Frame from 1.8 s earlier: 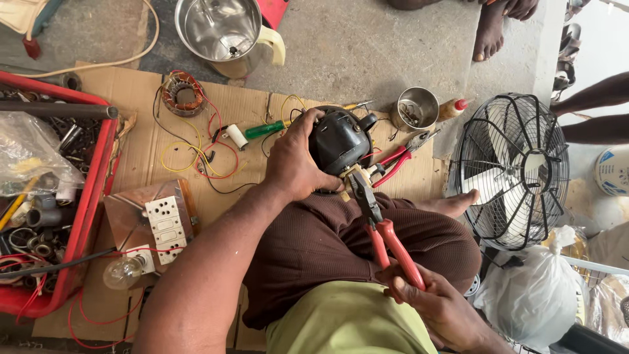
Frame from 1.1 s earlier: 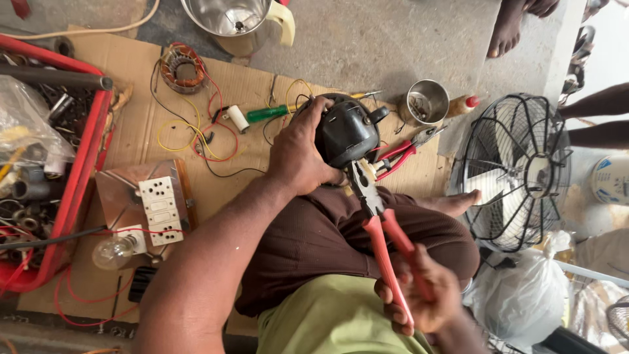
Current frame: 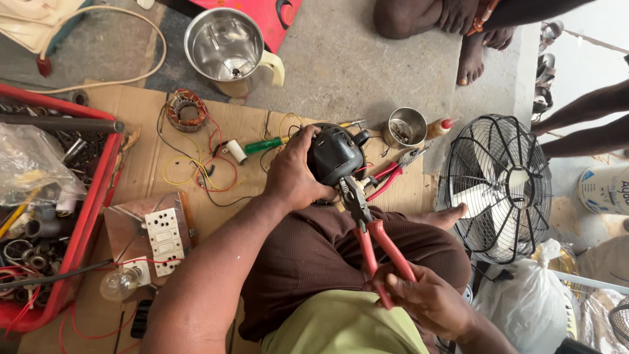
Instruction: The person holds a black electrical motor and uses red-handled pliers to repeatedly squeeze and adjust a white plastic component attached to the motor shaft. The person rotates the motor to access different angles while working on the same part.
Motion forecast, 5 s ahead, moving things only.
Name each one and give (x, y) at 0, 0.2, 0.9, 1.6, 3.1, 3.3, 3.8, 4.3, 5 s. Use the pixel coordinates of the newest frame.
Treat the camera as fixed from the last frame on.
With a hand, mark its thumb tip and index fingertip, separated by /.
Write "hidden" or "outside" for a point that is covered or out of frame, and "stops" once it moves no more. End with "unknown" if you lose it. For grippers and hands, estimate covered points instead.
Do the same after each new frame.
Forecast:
large red-handled pliers: (371, 230) (369, 228) (376, 228) (374, 235) (385, 225) (398, 226) (392, 229) (385, 227) (382, 230)
left hand: (336, 194)/(318, 129) (336, 194)/(319, 132) (338, 196)/(318, 129) (338, 198)/(318, 131) (343, 188)/(322, 122) (350, 190)/(323, 119) (339, 191)/(324, 131) (344, 193)/(323, 127) (341, 196)/(322, 128)
right hand: (394, 276)/(376, 277) (379, 279)/(374, 283) (386, 278)/(386, 270) (405, 270)/(389, 288) (385, 259)/(388, 232) (384, 266)/(386, 238) (400, 280)/(406, 249) (390, 278)/(394, 260) (403, 279)/(384, 272)

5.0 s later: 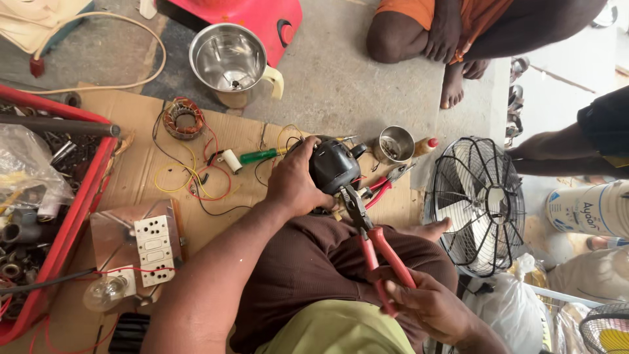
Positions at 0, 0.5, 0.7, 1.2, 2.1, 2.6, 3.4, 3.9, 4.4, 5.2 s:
large red-handled pliers: (372, 238) (370, 236) (372, 236) (370, 242) (373, 238) (372, 244) (374, 242) (374, 242) (372, 243) (390, 243)
right hand: (393, 285)/(374, 279) (374, 284)/(378, 256) (373, 286)/(381, 254) (391, 305)/(369, 288) (374, 294)/(393, 242) (412, 295)/(360, 284) (391, 294)/(388, 269) (394, 297)/(402, 274) (399, 321)/(400, 321) (400, 303)/(398, 270)

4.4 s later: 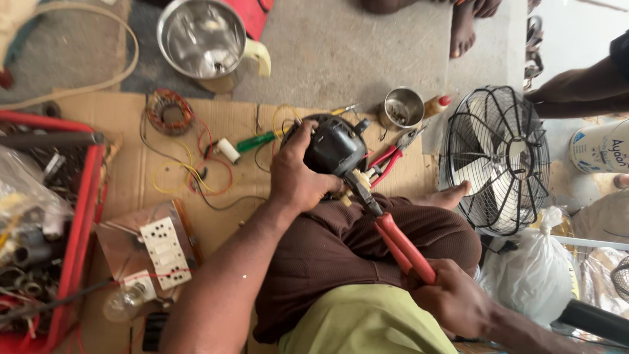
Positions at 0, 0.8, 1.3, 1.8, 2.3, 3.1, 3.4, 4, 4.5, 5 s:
large red-handled pliers: (383, 222) (403, 221) (389, 218) (382, 221) (381, 224) stops
right hand: (419, 298)/(420, 297) (419, 281)/(413, 247) (400, 273)/(398, 252) (415, 271)/(411, 263) (386, 280)/(416, 235) (402, 298)/(402, 290) (409, 306)/(382, 288) (383, 278)/(384, 233) (378, 288)/(409, 236) (398, 284)/(402, 251)

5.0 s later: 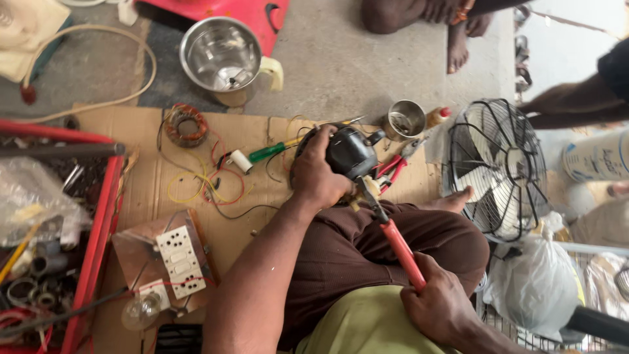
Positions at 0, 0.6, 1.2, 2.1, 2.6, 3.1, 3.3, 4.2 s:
large red-handled pliers: (388, 227) (394, 225) (395, 229) (395, 216) (395, 217) (401, 218) stops
right hand: (411, 286)/(413, 253) (418, 291)/(412, 277) (431, 301)/(398, 278) (418, 268)/(410, 234) (419, 284)/(416, 227) (411, 271)/(445, 218) (409, 278)/(436, 221) (423, 268)/(433, 235)

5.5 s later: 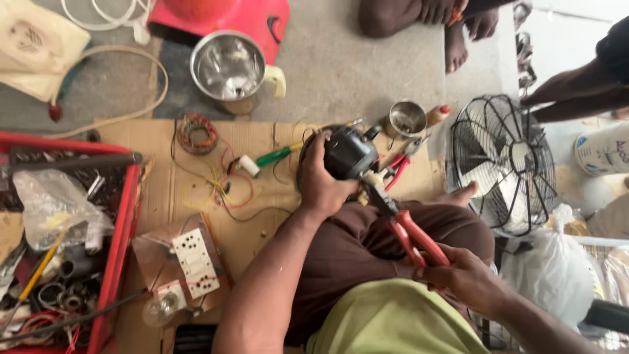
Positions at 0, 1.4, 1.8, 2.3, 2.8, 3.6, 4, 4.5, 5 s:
black electric fan motor: (350, 154) (354, 158) (353, 158) (356, 158) (353, 157) (356, 159) (351, 144) (368, 166) (367, 168)
large red-handled pliers: (399, 220) (395, 223) (392, 223) (394, 224) (393, 222) (452, 280) (447, 272) stops
left hand: (357, 176)/(327, 132) (357, 184)/(338, 138) (355, 183)/(339, 137) (359, 186)/(342, 138) (356, 187)/(338, 136) (346, 189)/(346, 119) (349, 162)/(338, 120) (332, 170)/(365, 155) (332, 169)/(369, 161)
right hand: (424, 273)/(413, 260) (414, 271)/(409, 270) (397, 286)/(413, 292) (414, 297)/(411, 292) (427, 300)/(406, 286) (478, 315)/(467, 308) (487, 240)/(478, 229) (405, 185)/(394, 182) (403, 183)/(408, 197)

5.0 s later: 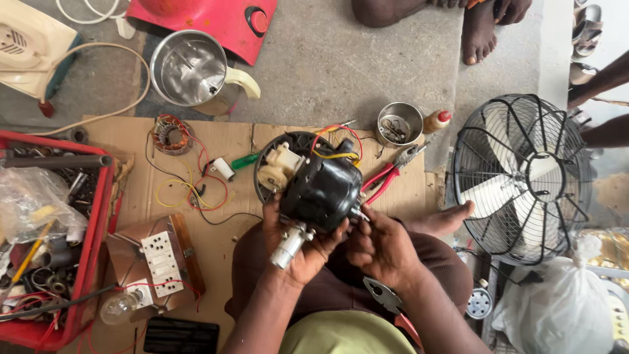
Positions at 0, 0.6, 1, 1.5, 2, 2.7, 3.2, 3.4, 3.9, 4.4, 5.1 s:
black electric fan motor: (319, 190) (311, 187) (313, 194) (337, 208) (328, 206) (319, 210) (327, 206) (325, 207) (327, 197) (312, 194) (303, 185)
large red-handled pliers: (403, 317) (403, 317) (403, 317) (403, 317) (404, 314) (452, 276) (500, 291) (419, 263) (417, 295) (413, 303) (412, 342)
left hand: (274, 192)/(319, 183) (267, 196)/(314, 186) (267, 198)/(318, 188) (313, 249)/(296, 194) (282, 205)/(314, 182) (272, 194)/(319, 172) (282, 189)/(322, 171) (289, 180)/(316, 162) (289, 174)/(321, 161) (286, 180)/(292, 160) (310, 188)/(263, 161)
right hand: (367, 206)/(368, 224) (367, 199)/(353, 215) (357, 229)/(371, 188) (378, 255)/(357, 188) (482, 321)/(461, 291) (441, 302)/(442, 239) (457, 276)/(417, 257) (421, 279)/(418, 254) (386, 274)/(388, 274) (410, 302)/(402, 295) (354, 211)/(356, 205)

